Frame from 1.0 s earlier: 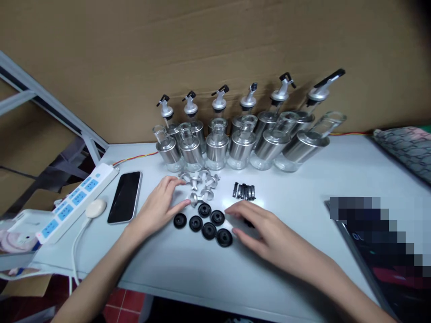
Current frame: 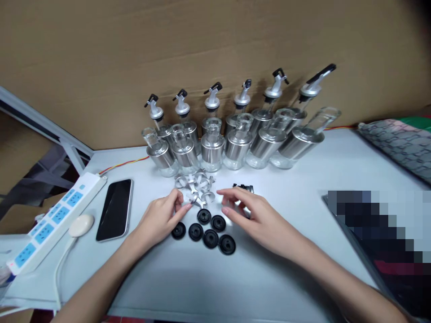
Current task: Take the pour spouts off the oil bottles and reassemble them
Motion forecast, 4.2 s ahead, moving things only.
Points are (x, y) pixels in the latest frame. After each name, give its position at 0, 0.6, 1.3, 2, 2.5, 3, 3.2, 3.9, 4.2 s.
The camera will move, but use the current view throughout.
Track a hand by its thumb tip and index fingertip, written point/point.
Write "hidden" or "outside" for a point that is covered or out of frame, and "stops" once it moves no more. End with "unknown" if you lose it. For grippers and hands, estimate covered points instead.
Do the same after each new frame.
round black cap: (178, 231) (185, 221) (190, 225) stops
round black cap: (195, 232) (195, 232) (195, 232) (194, 244) stops
round black cap: (211, 239) (211, 239) (210, 248) stops
round black cap: (228, 244) (227, 239) (223, 238) stops
left hand: (189, 206)/(182, 207) (179, 220)/(187, 223) (186, 219)/(196, 221) (197, 255)/(206, 207) (196, 257)/(208, 209) (196, 258)/(207, 210) (196, 261)/(207, 210) (186, 215)/(190, 208) (186, 215)/(190, 208)
right hand: (221, 211)/(214, 197) (235, 243)/(214, 228) (227, 241)/(210, 223) (224, 244)/(208, 220) (224, 245)/(207, 219) (228, 243)/(209, 219) (228, 239)/(211, 216) (247, 202)/(245, 204) (245, 203)/(244, 209)

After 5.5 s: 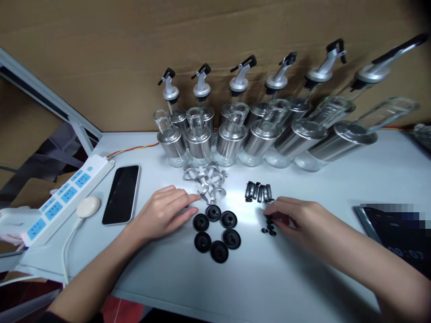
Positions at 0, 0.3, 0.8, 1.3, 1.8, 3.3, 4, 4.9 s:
right hand: (280, 215)/(267, 220) (260, 209)/(250, 203) (260, 207)/(257, 209) (269, 231)/(265, 218) (266, 231)/(259, 227) (262, 229)/(257, 227) (263, 226)/(257, 230) (273, 225)/(259, 225)

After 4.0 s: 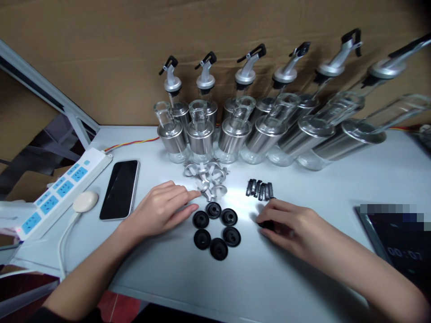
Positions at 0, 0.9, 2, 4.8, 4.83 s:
left hand: (194, 205)/(200, 197) (195, 205)/(200, 197) (195, 205)/(200, 198) (194, 215)/(206, 209) (193, 215)/(206, 208)
right hand: (263, 224)/(257, 228) (273, 223)/(259, 223) (265, 226)/(259, 229) unknown

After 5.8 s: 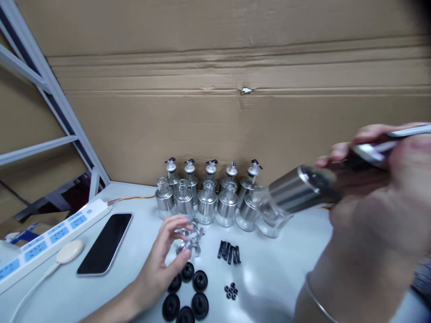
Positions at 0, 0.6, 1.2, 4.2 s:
glass oil bottle with steel sleeve: (293, 191) (181, 263) (159, 280) (253, 196)
silver pour spout with black stopper: (367, 156) (191, 209) (190, 211) (231, 198)
black spout lever: (405, 133) hidden hidden (257, 186)
left hand: (185, 246)/(189, 224) (192, 295)/(194, 269) (123, 287)/(171, 297) (177, 244)/(191, 241)
right hand: (317, 153)/(296, 158) (174, 194)/(190, 199) (176, 193)/(190, 198) (210, 177)/(222, 208)

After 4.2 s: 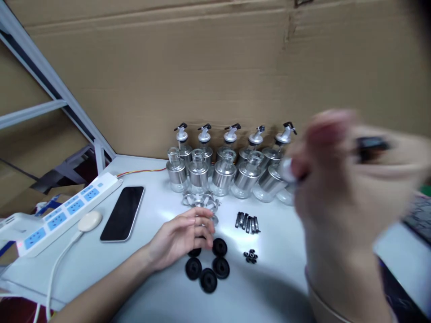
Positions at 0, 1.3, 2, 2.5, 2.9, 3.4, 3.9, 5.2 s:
silver pour spout with black stopper: (296, 168) (218, 234) (214, 248) (215, 253) (213, 257) (214, 256) (208, 256) (212, 244)
black spout lever: (372, 145) hidden (226, 235) hidden hidden hidden (261, 210) (251, 219)
small black spout tip cap: hidden (228, 219) (224, 231) (223, 235) hidden hidden hidden (222, 229)
left hand: (197, 220)/(212, 216) (220, 241)/(217, 226) (225, 269)/(220, 250) (225, 275)/(218, 254) (227, 282)/(210, 257) (221, 269)/(212, 262) (211, 277)/(209, 254) (217, 259)/(212, 246)
right hand: (272, 133)/(272, 183) (229, 233)/(233, 219) (227, 247)/(220, 224) (222, 252)/(223, 239) (218, 257)/(226, 252) (224, 254)/(227, 261) (269, 212)/(274, 224) (250, 222)/(247, 231)

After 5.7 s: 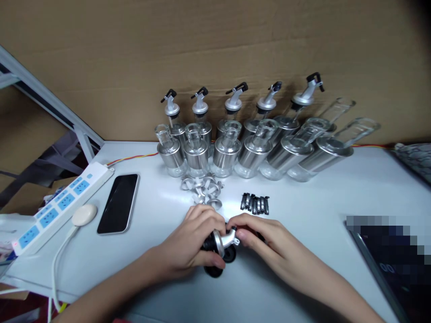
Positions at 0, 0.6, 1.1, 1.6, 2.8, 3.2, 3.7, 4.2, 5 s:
silver pour spout with black stopper: (220, 242) (221, 228) (225, 232) (216, 222) (219, 226) stops
small black spout tip cap: (232, 227) (240, 224) (249, 216) (258, 208) (254, 229) (254, 232) (257, 235) stops
left hand: (227, 276)/(224, 241) (228, 246)/(225, 218) (229, 243)/(225, 222) (214, 222)/(216, 216) (217, 226)/(218, 216) (217, 226)/(218, 216) (217, 226)/(219, 215) (218, 228)/(219, 215) (220, 230)/(220, 216)
right hand: (235, 230)/(229, 238) (241, 222)/(235, 230) (239, 220)/(248, 239) (258, 206)/(266, 225) (252, 224)/(253, 236) (250, 225)/(255, 240) (253, 222)/(263, 240) (247, 227)/(255, 242) (256, 245)/(254, 236)

